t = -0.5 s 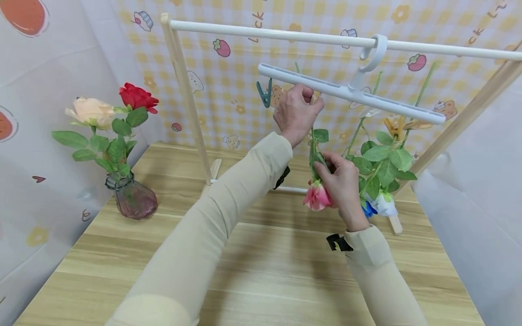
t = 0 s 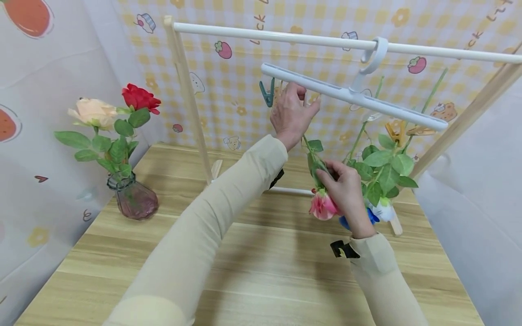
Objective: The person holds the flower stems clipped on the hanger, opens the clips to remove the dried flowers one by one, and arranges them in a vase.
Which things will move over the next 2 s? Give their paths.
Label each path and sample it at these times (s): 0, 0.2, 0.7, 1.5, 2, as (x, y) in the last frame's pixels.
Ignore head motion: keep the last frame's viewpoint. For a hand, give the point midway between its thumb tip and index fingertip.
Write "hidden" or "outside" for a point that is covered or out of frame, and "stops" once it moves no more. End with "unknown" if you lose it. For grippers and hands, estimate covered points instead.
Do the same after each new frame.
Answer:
pink rose: (316, 167) (316, 168) (315, 173) (314, 181) (306, 194)
pale blue plastic hanger: (353, 96) (349, 94) (342, 91) stops
left hand: (311, 95) (308, 93) (306, 95) (294, 152) (281, 180)
right hand: (317, 168) (316, 171) (316, 176) (316, 184) (310, 200)

